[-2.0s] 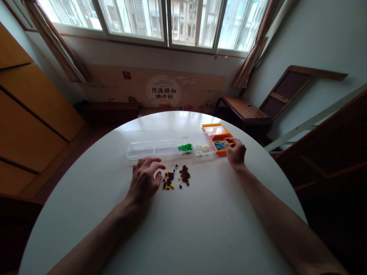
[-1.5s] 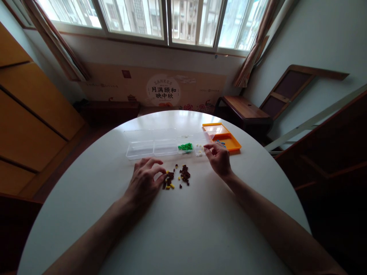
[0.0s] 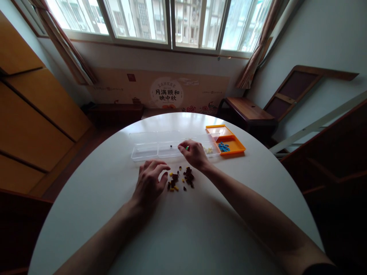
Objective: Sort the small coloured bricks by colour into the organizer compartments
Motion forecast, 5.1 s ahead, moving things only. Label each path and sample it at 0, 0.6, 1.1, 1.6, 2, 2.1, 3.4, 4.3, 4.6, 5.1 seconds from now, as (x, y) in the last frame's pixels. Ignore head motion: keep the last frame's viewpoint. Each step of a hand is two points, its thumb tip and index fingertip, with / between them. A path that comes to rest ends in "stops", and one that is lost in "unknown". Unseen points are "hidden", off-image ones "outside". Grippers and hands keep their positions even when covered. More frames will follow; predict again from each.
small brown brick: hidden hidden hidden (185, 171) (171, 160) (169, 158) hidden hidden (167, 150) (167, 150)
small brown brick: hidden hidden hidden hidden hidden hidden (184, 159) (175, 151) (171, 149) (171, 149)
left hand: (166, 172)/(170, 171) (171, 172)/(173, 170) (177, 173)/(179, 171) (182, 173)/(184, 173) (169, 162)/(169, 161) (167, 158)/(167, 157) (180, 160)/(181, 159) (172, 152)/(171, 153) (166, 148)/(166, 148) (189, 164)/(187, 161)
right hand: (179, 147)/(177, 148) (195, 168)/(188, 168) (195, 167)/(191, 168) (192, 169)/(190, 166) (201, 170)/(194, 169) (201, 169)/(194, 167) (194, 169)/(193, 170) (196, 164)/(190, 161) (194, 167)/(190, 167) (191, 160)/(190, 162)

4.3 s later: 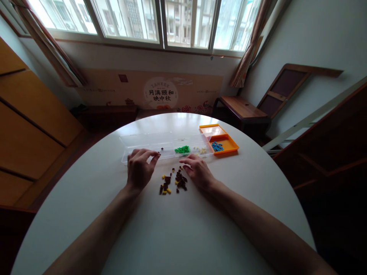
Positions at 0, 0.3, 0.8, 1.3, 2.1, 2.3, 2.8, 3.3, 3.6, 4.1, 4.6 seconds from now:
small brown brick: hidden hidden (177, 163) (168, 158) (158, 154) (158, 154) (158, 154) (158, 154) (158, 154) hidden hidden
small brown brick: (173, 170) (173, 170) (173, 170) (173, 170) hidden hidden hidden (179, 167) (178, 168) (157, 155) hidden
left hand: (159, 155)/(158, 156) (152, 151)/(153, 151) (175, 167)/(174, 164) (166, 159)/(167, 159) (158, 159)/(158, 160) (157, 160)/(157, 161) (166, 162)/(166, 163) (174, 171)/(175, 170) (175, 171)/(175, 171) (157, 155)/(156, 156) (158, 155)/(158, 157)
right hand: (185, 167)/(179, 163) (183, 169)/(179, 169) (178, 163)/(177, 165) (179, 165)/(176, 165) (182, 173)/(170, 170) (181, 172)/(173, 171) (182, 170)/(177, 173) (179, 168)/(180, 167) (177, 169)/(178, 168) (184, 167)/(182, 166) (189, 175)/(183, 175)

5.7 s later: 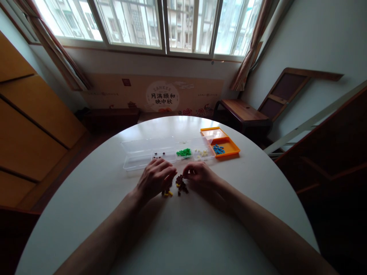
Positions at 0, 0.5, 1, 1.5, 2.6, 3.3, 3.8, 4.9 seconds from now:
small brown brick: (183, 176) (181, 173) (162, 158) hidden hidden hidden hidden hidden
small brown brick: hidden hidden hidden hidden (183, 176) (170, 160) hidden hidden
small brown brick: hidden hidden hidden hidden hidden hidden (179, 180) (163, 156)
left hand: (174, 173)/(175, 174) (177, 175)/(180, 175) (163, 158)/(160, 160) (177, 172)/(177, 171) (169, 163)/(167, 165) (168, 163)/(169, 162) (164, 160)/(166, 159) (162, 159)/(163, 156)
right hand: (184, 176)/(184, 177) (181, 174)/(183, 174) (195, 174)/(189, 173) (186, 173)/(186, 174) (184, 176)/(181, 177) (184, 175)/(177, 172) (184, 178)/(180, 180) (185, 178)/(179, 179)

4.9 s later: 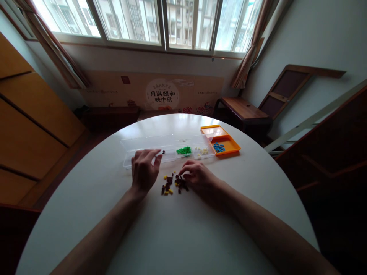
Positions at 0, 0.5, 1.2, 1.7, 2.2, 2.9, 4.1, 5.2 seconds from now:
small brown brick: hidden (181, 178) (178, 168) (160, 154) hidden hidden hidden hidden
small brown brick: hidden hidden hidden hidden (181, 174) (173, 163) (164, 157) hidden
small brown brick: hidden hidden hidden hidden hidden hidden (178, 181) (173, 162)
left hand: (161, 156)/(162, 153) (162, 156)/(163, 155) (174, 168)/(175, 169) (159, 154)/(158, 157) (171, 164)/(171, 163) (171, 164)/(171, 165) (164, 158)/(163, 159) (170, 165)/(173, 164)
right hand: (185, 176)/(179, 176) (185, 176)/(181, 178) (180, 170)/(180, 170) (190, 179)/(179, 181) (182, 174)/(181, 176) (182, 170)/(179, 170) (181, 182)/(178, 182) (180, 170)/(180, 170)

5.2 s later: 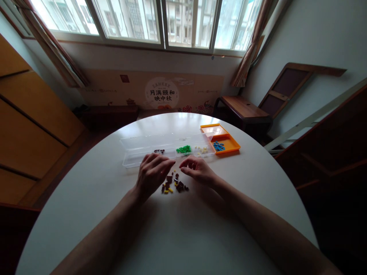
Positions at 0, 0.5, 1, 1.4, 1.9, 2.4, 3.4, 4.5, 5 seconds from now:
small brown brick: (174, 162) (160, 155) hidden hidden hidden hidden hidden hidden hidden
small brown brick: hidden (187, 188) (184, 181) (181, 169) (162, 154) hidden hidden hidden hidden
small brown brick: hidden hidden hidden hidden (183, 170) (181, 166) (166, 155) hidden hidden
small brown brick: hidden hidden hidden hidden hidden hidden (178, 176) (178, 167) (173, 161)
left hand: (171, 165)/(174, 164) (158, 153)/(157, 152) (170, 163)/(172, 161) (178, 173)/(180, 171) (162, 155)/(162, 155) (178, 170)/(180, 168) (166, 157)/(167, 157) (177, 171)/(178, 169) (170, 163)/(170, 163)
right hand: (181, 170)/(181, 170) (189, 193)/(185, 184) (186, 182)/(185, 182) (181, 171)/(181, 171) (182, 172)/(183, 170) (181, 168)/(183, 167) (179, 177)/(179, 177) (180, 167)/(181, 168) (182, 167)/(183, 167)

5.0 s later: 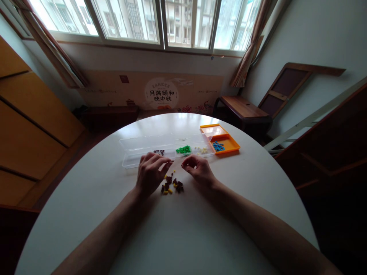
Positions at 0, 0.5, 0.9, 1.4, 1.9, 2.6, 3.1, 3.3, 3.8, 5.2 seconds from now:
small brown brick: (182, 166) (180, 167) (171, 160) (162, 155) hidden hidden hidden hidden hidden hidden
small brown brick: hidden hidden hidden hidden (175, 176) (179, 166) (167, 157) (160, 155) hidden hidden
small brown brick: hidden hidden hidden hidden hidden (182, 176) (182, 176) (182, 177) (180, 166) hidden
left hand: (170, 163)/(170, 163) (174, 167)/(176, 164) (169, 162)/(170, 162) (161, 155)/(159, 157) (162, 156)/(161, 158) (176, 171)/(178, 168) (166, 159)/(165, 160) (160, 155)/(158, 158) (177, 171)/(179, 168) (166, 165)/(166, 167)
right hand: (182, 167)/(182, 167) (180, 168)/(182, 168) (179, 170)/(179, 167) (179, 184)/(168, 179) (182, 178)/(175, 178) (180, 167)/(180, 169) (183, 172)/(179, 170) (185, 178)/(179, 177) (180, 169)/(180, 169) (184, 169)/(181, 168)

